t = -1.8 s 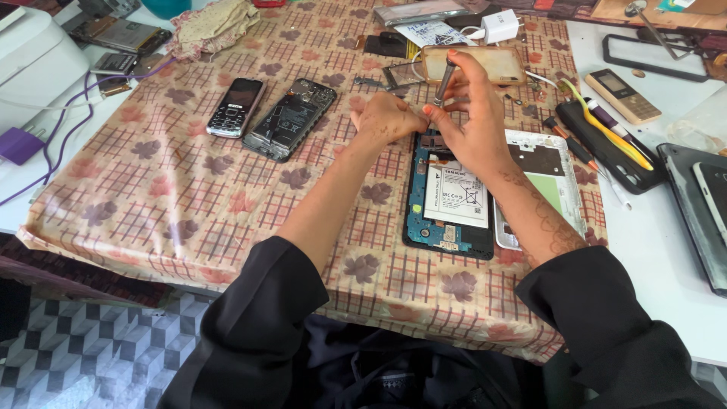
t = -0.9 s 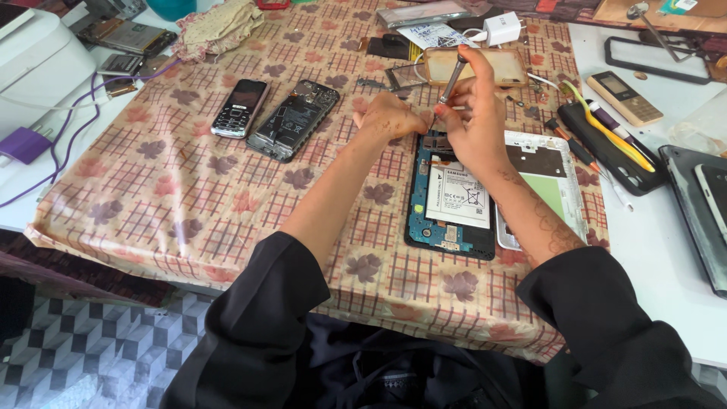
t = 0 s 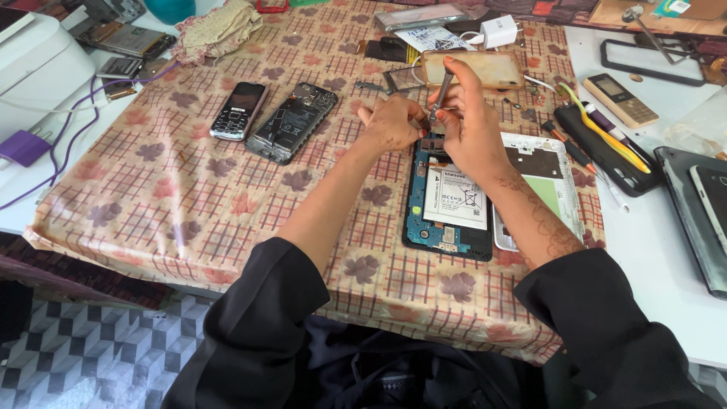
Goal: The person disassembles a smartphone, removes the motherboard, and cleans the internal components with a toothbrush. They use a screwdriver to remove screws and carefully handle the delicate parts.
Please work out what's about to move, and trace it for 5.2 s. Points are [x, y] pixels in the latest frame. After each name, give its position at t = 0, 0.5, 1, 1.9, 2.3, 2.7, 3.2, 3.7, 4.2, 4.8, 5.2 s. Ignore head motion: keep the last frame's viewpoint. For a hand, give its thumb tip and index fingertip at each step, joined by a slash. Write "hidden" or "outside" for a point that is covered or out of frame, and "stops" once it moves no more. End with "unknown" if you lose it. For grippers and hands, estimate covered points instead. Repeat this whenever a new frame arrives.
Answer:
right hand: [439, 108]/[449, 58] [438, 110]/[444, 59] [429, 119]/[441, 67] [434, 112]/[442, 63] [432, 116]/[438, 62] [427, 119]/[433, 69] [434, 109]/[439, 61] [434, 109]/[439, 58] [433, 114]/[436, 67] [441, 112]/[438, 59] [445, 110]/[451, 57]

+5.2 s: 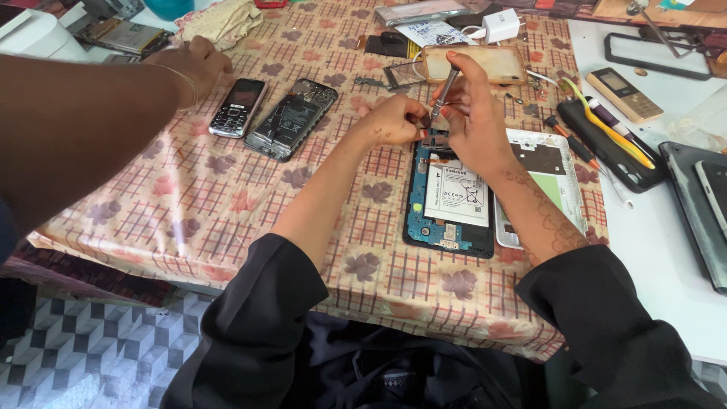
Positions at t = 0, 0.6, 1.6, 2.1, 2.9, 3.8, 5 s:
silver precision screwdriver: [444, 91] [467, 82] [468, 80] [460, 97] [542, 155] [537, 96] [580, 90]
blue motherboard: [420, 181] [420, 181] [420, 181] [420, 181] [416, 178] [418, 177] [391, 171]
left hand: [423, 138]/[424, 130] [420, 140]/[422, 127] [422, 126]/[432, 109] [436, 109]/[444, 107] [450, 148]/[443, 131] [454, 144]/[449, 126] [428, 120]/[429, 106]
right hand: [444, 107]/[449, 52] [454, 102]/[485, 46] [456, 100]/[488, 43] [442, 104]/[461, 58] [525, 180]/[503, 139] [540, 105]/[536, 99] [606, 71]/[611, 72]

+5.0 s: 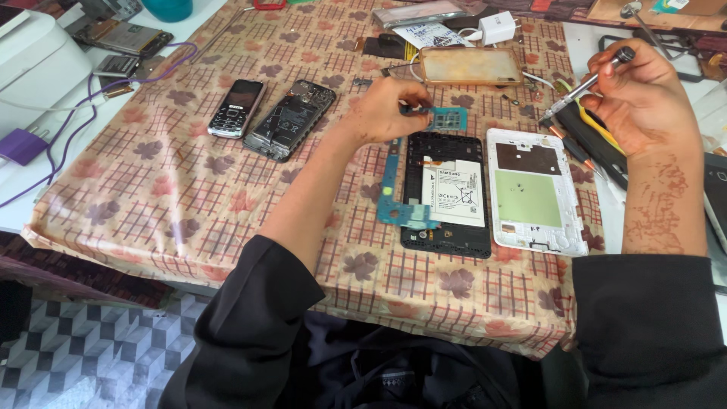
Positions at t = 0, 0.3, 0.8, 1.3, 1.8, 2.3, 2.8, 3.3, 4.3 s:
silver precision screwdriver: [582, 89] [601, 97] [562, 115] [524, 169] stops
blue motherboard: [391, 170] [344, 160] [344, 200] [345, 203] [350, 207] [350, 207] [350, 208] [348, 219] [348, 219]
yellow and orange toothbrush: [599, 128] [599, 128] [599, 128] [601, 124] [599, 95] [495, 118] [500, 117] [504, 119] [505, 144]
left hand: [428, 120]/[428, 106] [403, 122]/[402, 104] [413, 138]/[400, 113] [403, 125]/[401, 110] [415, 184]/[426, 136] [422, 184]/[429, 131] [416, 129]/[428, 111] [425, 163]/[421, 141] [419, 187]/[420, 130]
right hand: [606, 71]/[611, 72] [626, 48]/[607, 62] [561, 116]/[558, 105] [588, 102]/[600, 110] [620, 106]/[629, 106] [488, 152]/[509, 135] [504, 145]/[514, 132] [522, 125]/[517, 115] [522, 145]/[522, 132]

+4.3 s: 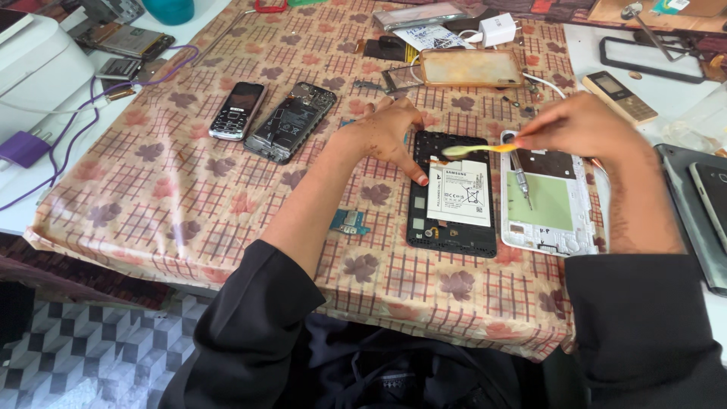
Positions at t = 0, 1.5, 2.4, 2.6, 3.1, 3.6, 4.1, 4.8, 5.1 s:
yellow and orange toothbrush: [502, 148] [478, 136] [466, 117] [470, 120] [459, 124] [511, 122] [481, 124] [470, 127] [513, 128]
left hand: [418, 189]/[419, 132] [420, 187]/[430, 124] [417, 186]/[431, 117] [416, 186]/[431, 119] [417, 187]/[426, 117] [419, 186]/[420, 123] [420, 187]/[408, 129] [423, 188]/[411, 124] [420, 188]/[410, 123]
right hand: [521, 148]/[520, 135] [492, 135]/[491, 124] [480, 119]/[480, 109] [487, 118]/[488, 107] [474, 123]/[474, 112] [523, 122]/[527, 110] [495, 123]/[498, 110] [484, 130]/[487, 117] [524, 129]/[527, 117]

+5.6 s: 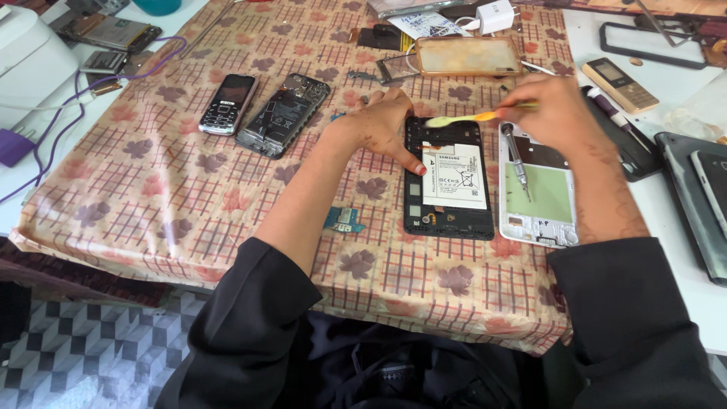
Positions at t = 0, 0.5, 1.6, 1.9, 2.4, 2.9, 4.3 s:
yellow and orange toothbrush: [484, 116] [450, 122] [506, 127] [453, 125] [493, 120] [459, 113] [486, 113]
left hand: [418, 178]/[408, 115] [416, 179]/[427, 115] [417, 178]/[408, 113] [417, 178]/[407, 116] [418, 179]/[409, 112] [415, 178]/[425, 108] [415, 178]/[410, 112]
right hand: [498, 118]/[500, 106] [466, 123]/[468, 112] [518, 124]/[519, 114] [470, 124]/[472, 115] [510, 120]/[511, 110] [474, 115]/[476, 105] [504, 112]/[505, 104]

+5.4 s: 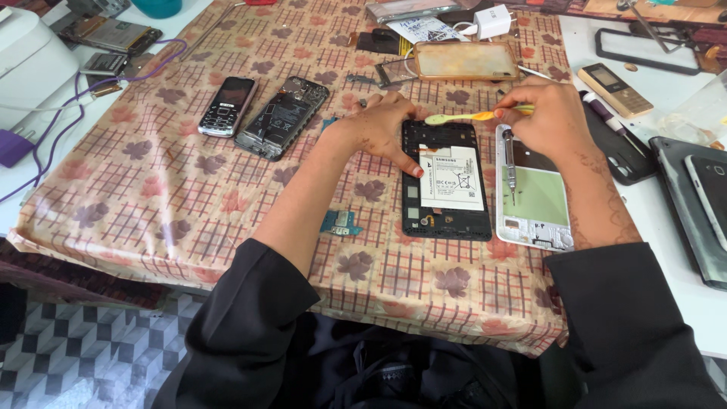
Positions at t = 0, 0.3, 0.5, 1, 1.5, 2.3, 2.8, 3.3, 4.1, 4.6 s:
yellow and orange toothbrush: [482, 116] [518, 116] [514, 116] [521, 119] [501, 116] [486, 121] [504, 127] [515, 128] [531, 130] [531, 133]
right hand: [499, 116]/[504, 106] [533, 116]/[537, 103] [527, 115]/[532, 103] [535, 119]/[539, 107] [516, 118]/[522, 106] [505, 122]/[511, 112] [517, 125]/[521, 116] [531, 125]/[534, 114] [547, 126]/[549, 119] [550, 129]/[550, 120]

